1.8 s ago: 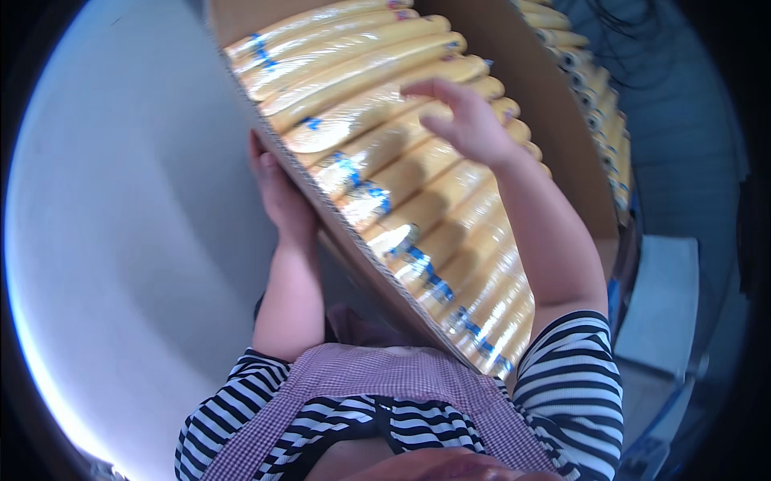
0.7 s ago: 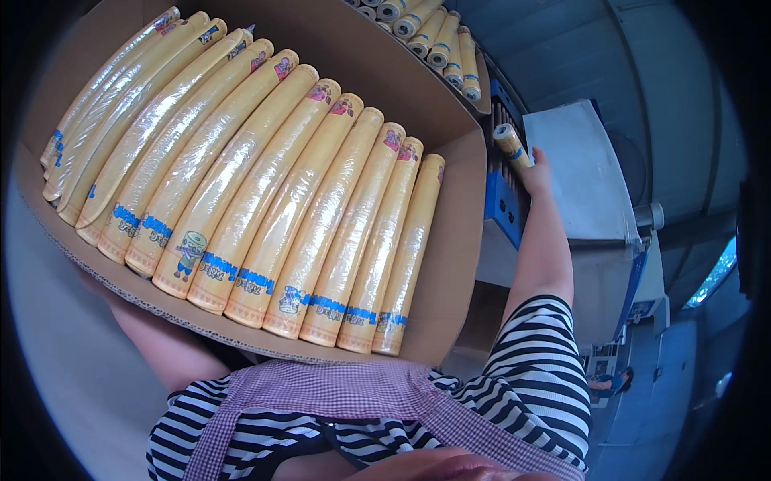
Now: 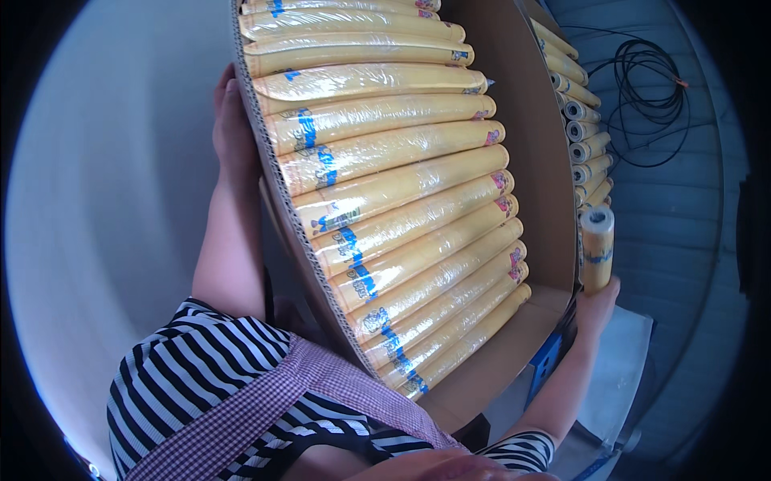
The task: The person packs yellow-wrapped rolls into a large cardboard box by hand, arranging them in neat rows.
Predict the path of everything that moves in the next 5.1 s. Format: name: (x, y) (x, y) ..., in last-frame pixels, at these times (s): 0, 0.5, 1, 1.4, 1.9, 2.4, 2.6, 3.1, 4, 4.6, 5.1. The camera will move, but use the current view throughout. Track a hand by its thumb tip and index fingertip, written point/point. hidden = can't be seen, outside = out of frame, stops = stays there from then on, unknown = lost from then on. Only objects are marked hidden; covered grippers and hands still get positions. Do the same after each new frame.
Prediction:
yellow wrapped roll: (596, 253) outside (362, 6) (352, 7) (348, 3) (356, 6) stops
left hand: (232, 83)/(247, 64) (238, 87)/(246, 70) (249, 90)/(252, 73) (244, 84)/(248, 65) (240, 90)/(247, 71) (244, 88)/(247, 70) (235, 92)/(249, 73) (229, 94)/(259, 85) (242, 84)/(275, 75) (246, 74)/(285, 60) (279, 81)/(302, 70)
right hand: (588, 293)/(607, 278) outside (330, 7)/outside (249, 30)/(257, 3) (249, 17)/(253, 5) (275, 45)/(272, 33) (279, 86)/(275, 73) (269, 88)/(270, 75) (295, 231)/(290, 214) (470, 307)/(472, 291) (573, 354)/(581, 345)

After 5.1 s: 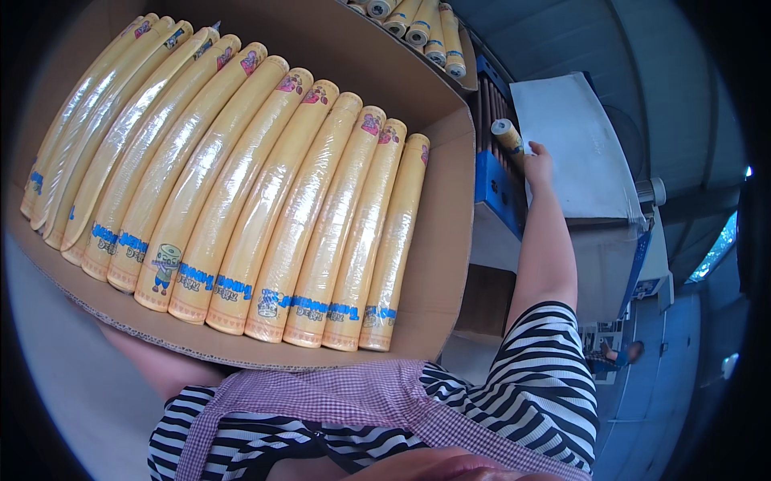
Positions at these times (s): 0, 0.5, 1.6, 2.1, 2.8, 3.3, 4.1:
yellow wrapped roll: (514, 147) (479, 90) (78, 91) (65, 100) stops
yellow wrapped roll: hidden hidden hidden (352, 173) (499, 122) (473, 107) (375, 409)
left hand: (65, 236)/(75, 204) (59, 270)/(58, 238) (74, 255)/(64, 244) (69, 254)/(63, 241) (52, 261)/(56, 222) (41, 285)/(36, 267) (228, 400)/(193, 388)
right hand: (525, 154)/(525, 140) (489, 119)/(491, 100) (47, 136)/(42, 126) (83, 232)/(58, 222) (510, 147)/(516, 126) (478, 126)/(478, 95) (294, 249)/(267, 244)

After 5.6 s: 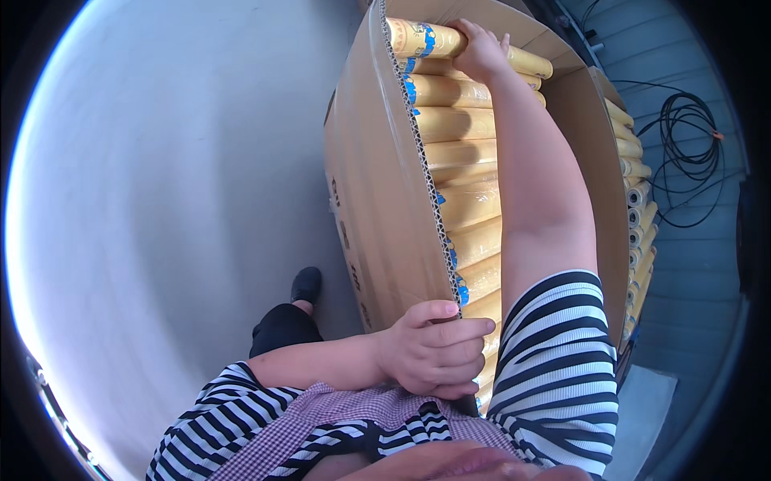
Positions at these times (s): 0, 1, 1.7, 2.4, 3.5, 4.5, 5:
left hand: (474, 379)/(471, 357) (479, 379)/(477, 358) (475, 365)/(463, 337) (454, 296)/(444, 280) (454, 279)/(450, 251) (454, 294)/(444, 265) (452, 293)/(445, 262)
right hand: (460, 53)/(452, 26) (431, 37)/(422, 16) (514, 307)/(521, 277) (523, 437)/(532, 428) (526, 441)/(536, 433) stops

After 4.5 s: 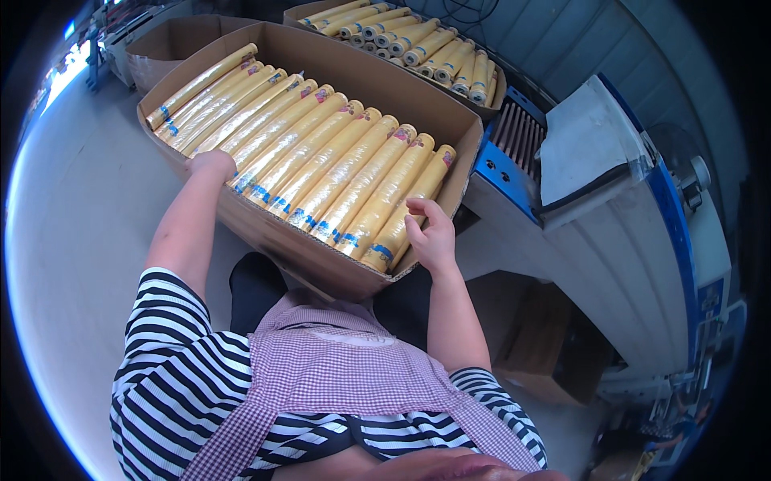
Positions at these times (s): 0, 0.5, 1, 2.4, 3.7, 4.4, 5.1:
yellow wrapped roll: hidden (522, 137) (507, 121) (195, 97) (187, 95) stops
yellow wrapped roll: hidden hidden hidden hidden (501, 120) (237, 86) (200, 101)
left hand: (223, 171)/(220, 169) (223, 172)/(220, 168) (232, 171)/(220, 175) (246, 162)/(240, 144) (238, 161)/(231, 160) (245, 158)/(240, 153) (247, 163)/(242, 159)
right hand: (409, 218)/(411, 203) (409, 219)/(412, 203) (493, 133)/(498, 112) (202, 103)/(189, 92) (511, 144)/(524, 118) (249, 82)/(234, 76) (184, 138)/(176, 112)

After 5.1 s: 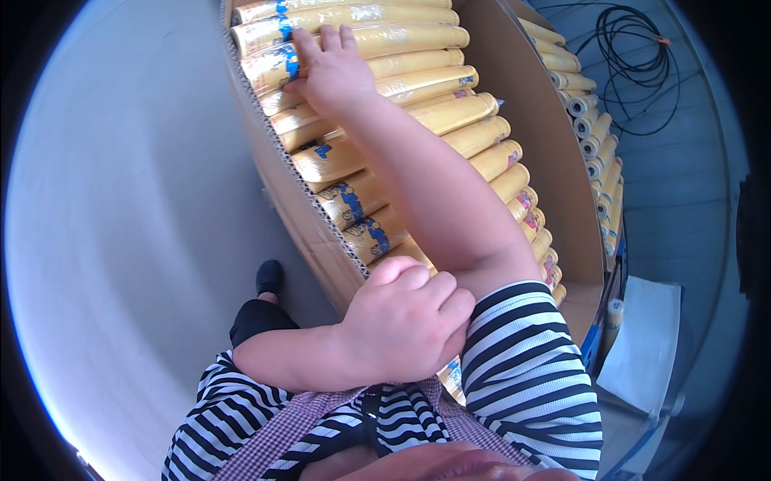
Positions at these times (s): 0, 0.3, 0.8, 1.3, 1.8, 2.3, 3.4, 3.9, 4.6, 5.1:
yellow wrapped roll: (613, 322) (613, 322) (615, 289) (610, 275) (519, 292) (461, 90) (319, 64) stops
left hand: (460, 320)/(454, 304) (453, 314)/(450, 291) (449, 306)/(452, 276) (449, 309)/(455, 273) (462, 317)/(476, 275) (482, 291)/(457, 244) (467, 289)/(447, 273) (459, 280)/(438, 272) (451, 300)/(424, 292) (514, 287)/(491, 277)
right hand: (290, 86)/(298, 32) (443, 162)/(458, 125) (605, 306)/(628, 295) (601, 283)/(619, 268) (514, 247)/(539, 220) (452, 92)/(433, 64) (532, 264)/(545, 231) (570, 317)/(578, 307) (546, 304)/(550, 293) (487, 249)/(492, 231)

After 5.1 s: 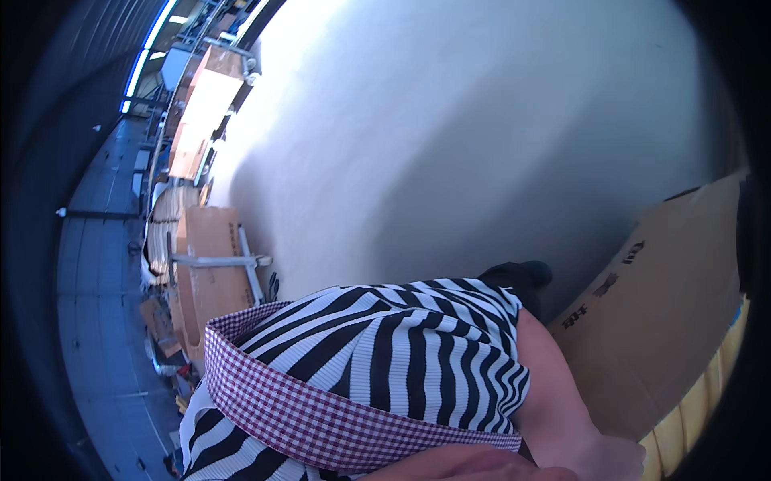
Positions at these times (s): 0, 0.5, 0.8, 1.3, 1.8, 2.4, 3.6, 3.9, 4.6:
left hand: outside outside outside outside/(618, 469) (599, 479)/(621, 463) outside/(620, 475) outside outside/(613, 480) (609, 472)/(627, 461)
right hand: (586, 476)/(601, 477) outside outside outside outside unknown

